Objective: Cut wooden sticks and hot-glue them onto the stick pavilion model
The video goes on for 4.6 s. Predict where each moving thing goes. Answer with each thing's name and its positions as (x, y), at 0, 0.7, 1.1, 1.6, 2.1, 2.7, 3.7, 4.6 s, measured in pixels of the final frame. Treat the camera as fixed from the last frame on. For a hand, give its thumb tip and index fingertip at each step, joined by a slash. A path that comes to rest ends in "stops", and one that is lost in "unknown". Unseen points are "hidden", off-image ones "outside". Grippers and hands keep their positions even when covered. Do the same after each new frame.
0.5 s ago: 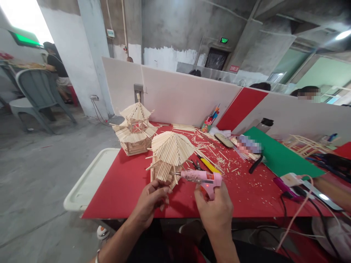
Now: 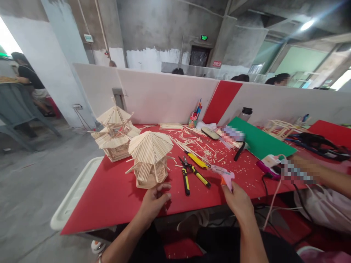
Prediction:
pink hot glue gun: (224, 175) (219, 177) stops
long thin wooden stick: hidden hidden hidden (150, 206) (136, 190) stops
left hand: (173, 192)/(171, 188) (169, 187)/(168, 187) (162, 193)/(161, 195) (149, 198)/(153, 195) (138, 189)/(141, 191) (138, 186)/(140, 188) (139, 182)/(139, 191) (138, 181)/(139, 189)
right hand: (224, 184)/(225, 184) (197, 146)/(200, 142) (198, 141)/(201, 139) (149, 221)/(145, 220) (152, 188)/(149, 179) (145, 182)/(143, 171) stops

